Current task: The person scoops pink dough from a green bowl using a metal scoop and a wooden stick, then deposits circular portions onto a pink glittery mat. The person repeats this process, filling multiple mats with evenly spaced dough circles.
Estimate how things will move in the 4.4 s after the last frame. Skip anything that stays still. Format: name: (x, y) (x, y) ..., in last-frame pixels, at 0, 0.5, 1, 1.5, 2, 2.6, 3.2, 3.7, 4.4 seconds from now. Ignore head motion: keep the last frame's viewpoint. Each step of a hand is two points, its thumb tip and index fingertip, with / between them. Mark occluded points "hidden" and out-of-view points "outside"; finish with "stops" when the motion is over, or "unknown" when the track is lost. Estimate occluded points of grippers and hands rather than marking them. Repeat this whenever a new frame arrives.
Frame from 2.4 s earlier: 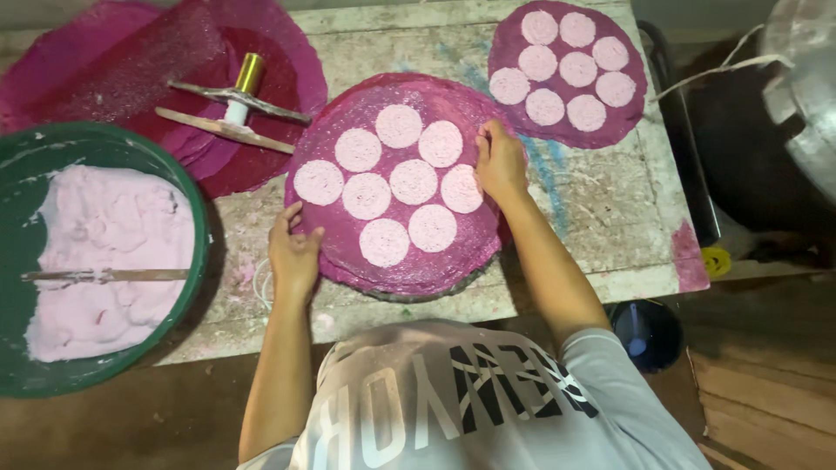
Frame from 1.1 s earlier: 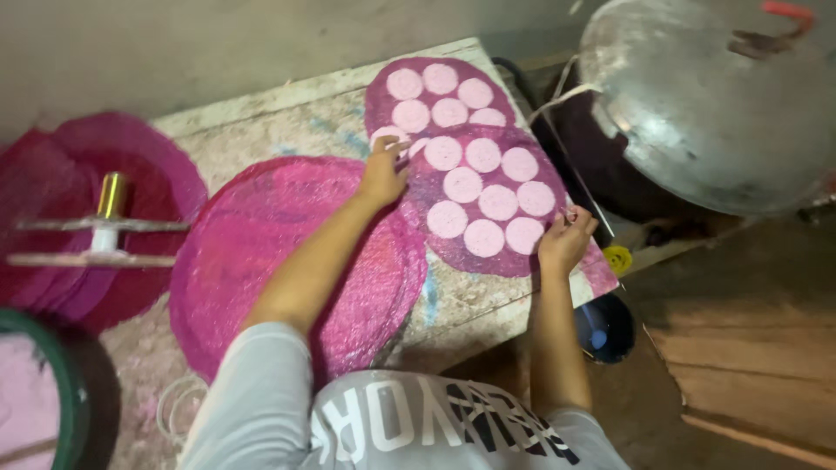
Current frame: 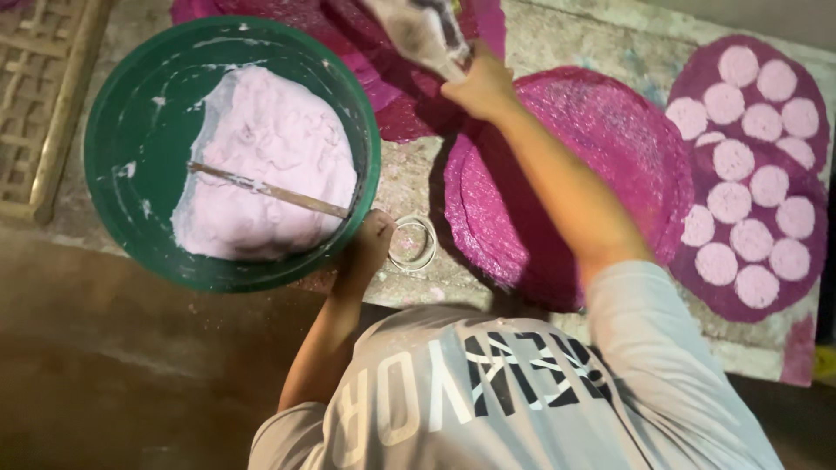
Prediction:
wooden dough press with brass nozzle: (425, 33) (647, 105) (559, 153) (547, 140) (530, 127) (540, 131) (652, 117) (698, 155) (530, 106)
white ring mold: (413, 243) (507, 191) (513, 162) (513, 162) (513, 162) (513, 162) (512, 182) (527, 132) (502, 154)
left hand: (394, 225)/(392, 225) (494, 175)/(484, 169) (468, 70)/(497, 77) (466, 78)/(477, 89) (449, 53)/(466, 69) (461, 56)/(480, 68) (508, 216)/(505, 139) (524, 171)/(523, 87) (428, 33)/(462, 52)
right hand: (447, 86)/(466, 51) (639, 180)/(620, 163) (616, 173)/(594, 221) (594, 159)/(593, 203) (567, 155)/(562, 183) (579, 151)/(575, 185) (681, 199)/(621, 182) (723, 234)/(653, 203) (578, 120)/(582, 165)

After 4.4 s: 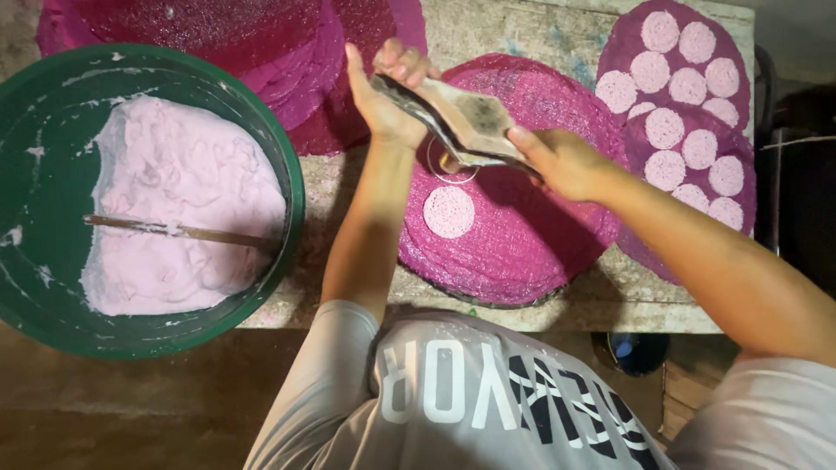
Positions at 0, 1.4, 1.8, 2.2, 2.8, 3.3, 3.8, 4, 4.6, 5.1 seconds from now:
wooden dough press with brass nozzle: (464, 124) (473, 122) outside (142, 465) outside outside (29, 321) (51, 313) outside outside
wooden stick: (180, 231) (180, 231) (180, 231) (180, 231) (156, 220) (160, 288) (189, 264) (124, 263) (71, 340) (111, 304)
left hand: (344, 49)/(385, 69) (498, 180)/(495, 123) outside/(414, 469) outside/(136, 457) outside outside (77, 329)/outside (105, 316)/(14, 278) outside (9, 285)/outside
right hand: (515, 132)/(525, 175) (559, 203)/(586, 154) outside/(455, 429) (319, 439)/(308, 397) (200, 241)/(182, 219) (187, 307)/(163, 290) (195, 269)/(218, 264) (142, 283)/(127, 264) (109, 341)/(58, 321) (155, 316)/(128, 289)

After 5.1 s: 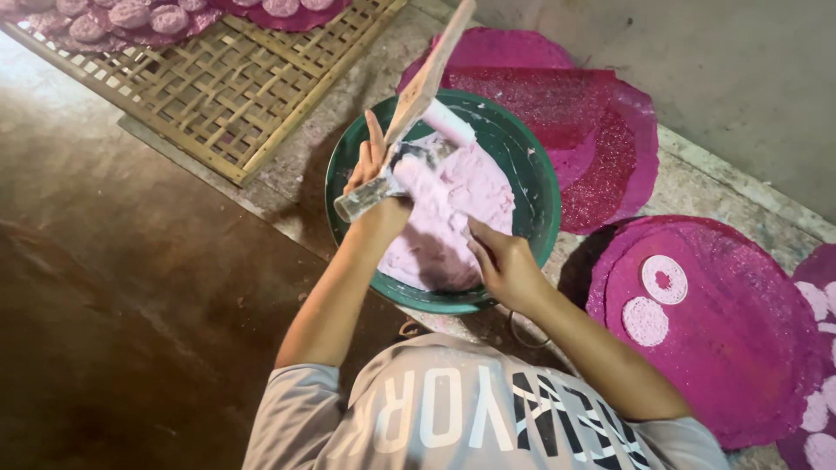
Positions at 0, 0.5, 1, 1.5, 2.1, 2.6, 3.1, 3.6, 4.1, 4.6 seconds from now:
wooden dough press with brass nozzle: (402, 157) (431, 216) (429, 209) (425, 208) (396, 149) (381, 141) (382, 144) (477, 200) (663, 380) (781, 328)
wooden stick: (457, 222) (527, 231) (530, 232) (534, 237) (449, 238) (515, 159) (503, 137) (400, 191) stops
left hand: (412, 183)/(378, 118) (437, 236)/(463, 190) (458, 233)/(453, 179) (443, 226)/(448, 180) (406, 159)/(393, 124) (395, 177)/(390, 136) (389, 195)/(393, 157) (463, 260)/(476, 244) (635, 385)/(645, 368) (765, 292)/outside
right hand: (472, 244)/(468, 220) (480, 252)/(478, 236) (473, 241)/(475, 231) (478, 241)/(478, 229) (469, 244)/(458, 214) (529, 185)/(516, 158) (519, 150)/(501, 125) (608, 175)/(571, 114) (747, 427)/(780, 403) outside/(767, 363)

